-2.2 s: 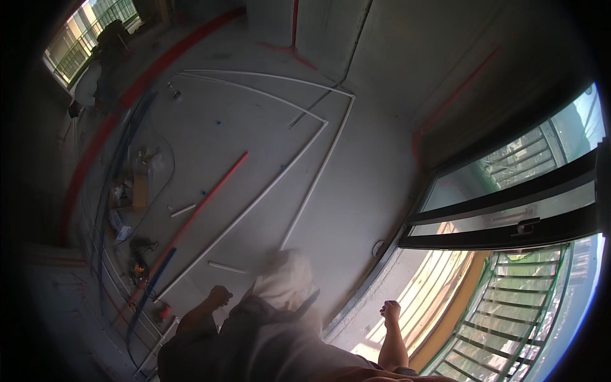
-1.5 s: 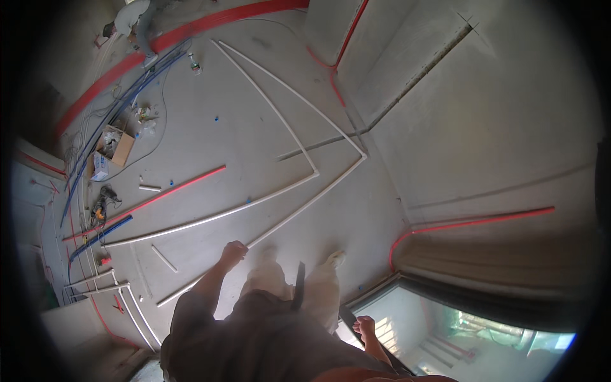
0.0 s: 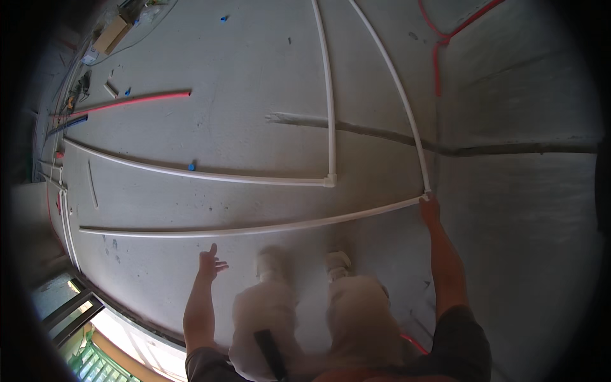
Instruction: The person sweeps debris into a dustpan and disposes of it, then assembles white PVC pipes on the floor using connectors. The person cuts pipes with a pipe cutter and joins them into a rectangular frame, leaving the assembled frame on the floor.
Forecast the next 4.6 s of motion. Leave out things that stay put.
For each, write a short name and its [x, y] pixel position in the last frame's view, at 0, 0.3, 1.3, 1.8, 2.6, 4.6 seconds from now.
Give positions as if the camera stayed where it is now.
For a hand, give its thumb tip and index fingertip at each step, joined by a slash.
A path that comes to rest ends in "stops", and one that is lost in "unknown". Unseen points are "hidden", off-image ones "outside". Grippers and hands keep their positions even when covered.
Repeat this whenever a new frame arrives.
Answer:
L-shaped white PVC pipe assembly: [325, 222] [293, 223] [228, 237] [278, 229] [286, 230] [304, 240]
left hand: [216, 244]/[213, 251] [215, 229]/[213, 238] [171, 227]/[169, 227] [171, 218]/[171, 215] [199, 218]/[198, 220] [230, 229]/[229, 228]
right hand: [419, 200]/[427, 193] [426, 167]/[434, 168] [368, 195]/[377, 184] [319, 289]/[318, 275] [359, 218]/[366, 210] [387, 224]/[391, 223]

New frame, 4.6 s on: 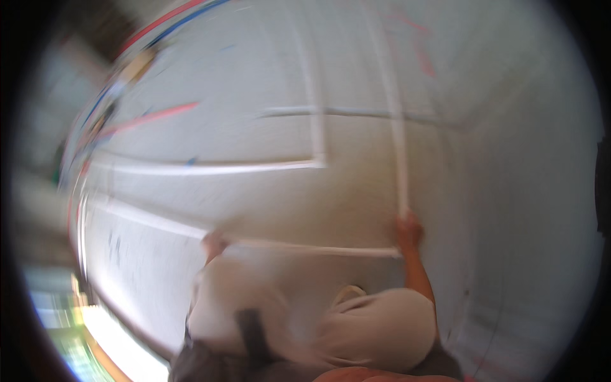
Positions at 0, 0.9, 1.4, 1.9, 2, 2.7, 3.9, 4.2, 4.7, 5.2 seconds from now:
L-shaped white PVC pipe assembly: [305, 249] [229, 245] [236, 246] [237, 247] [236, 247] [284, 248] [213, 241] stops
L-shaped white PVC pipe assembly: [258, 167] [258, 167] [258, 167] [258, 167] [258, 167] [258, 167] [267, 210] [272, 213] [278, 213] [278, 214]
left hand: [225, 234]/[224, 233] [211, 231]/[209, 233] [233, 236]/[236, 240] [223, 233]/[226, 237] [222, 232]/[225, 236] [216, 232]/[215, 238] [200, 196]/[204, 198] [204, 202]/[204, 204] [210, 204]/[210, 204] [210, 204]/[212, 206]
right hand: [401, 218]/[407, 218] [400, 213]/[406, 207] [419, 220]/[425, 213] [408, 219]/[414, 213] [405, 220]/[412, 213] [396, 220]/[406, 215] [367, 196]/[368, 186] [369, 198]/[369, 189] [376, 196]/[376, 189] [370, 202]/[373, 189]

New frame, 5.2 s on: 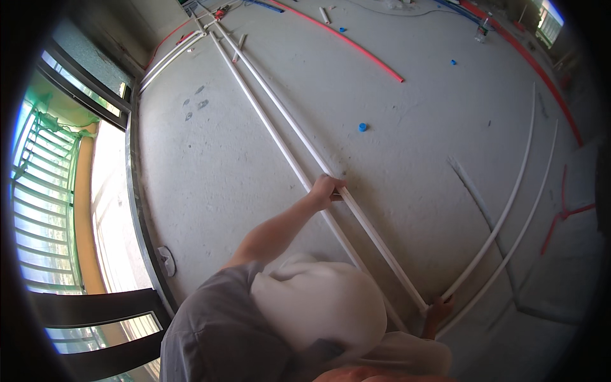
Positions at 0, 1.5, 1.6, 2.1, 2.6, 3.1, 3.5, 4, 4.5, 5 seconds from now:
L-shaped white PVC pipe assembly: [372, 234] [349, 204] stops
left hand: [344, 180]/[344, 184] [311, 210]/[306, 219] [301, 217]/[303, 229] outside [125, 333]/[128, 333] [65, 198]/[66, 201] [67, 119]/[66, 123] [90, 74]/[93, 77] [124, 38]/[128, 41] [127, 46]/[130, 42]
right hand: [438, 298]/[447, 290] [438, 344]/[443, 336] [420, 379]/[426, 362] outside outside [236, 98]/[271, 112] [209, 30]/[218, 36] [142, 27]/[147, 31] [94, 82]/[96, 88] [81, 118]/[82, 122]

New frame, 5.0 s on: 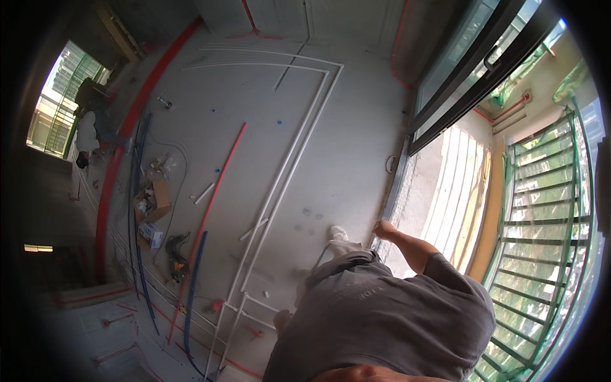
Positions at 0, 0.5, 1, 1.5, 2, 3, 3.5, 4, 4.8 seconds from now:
left hand: [295, 312]/[290, 312] [290, 308]/[284, 305] [282, 309]/[279, 306] [219, 211]/[220, 213] [220, 152]/[219, 151] outside [272, 8]/[273, 10] [294, 0]/[294, 1] [287, 10]/[287, 10]
right hand: [373, 232]/[375, 235] [374, 231]/[376, 232] [363, 225]/[364, 226] [359, 222]/[359, 221] [332, 129]/[332, 132] [272, 71]/[272, 74] [264, 43]/[263, 45] [237, 27]/[236, 29] [220, 45]/[221, 46]

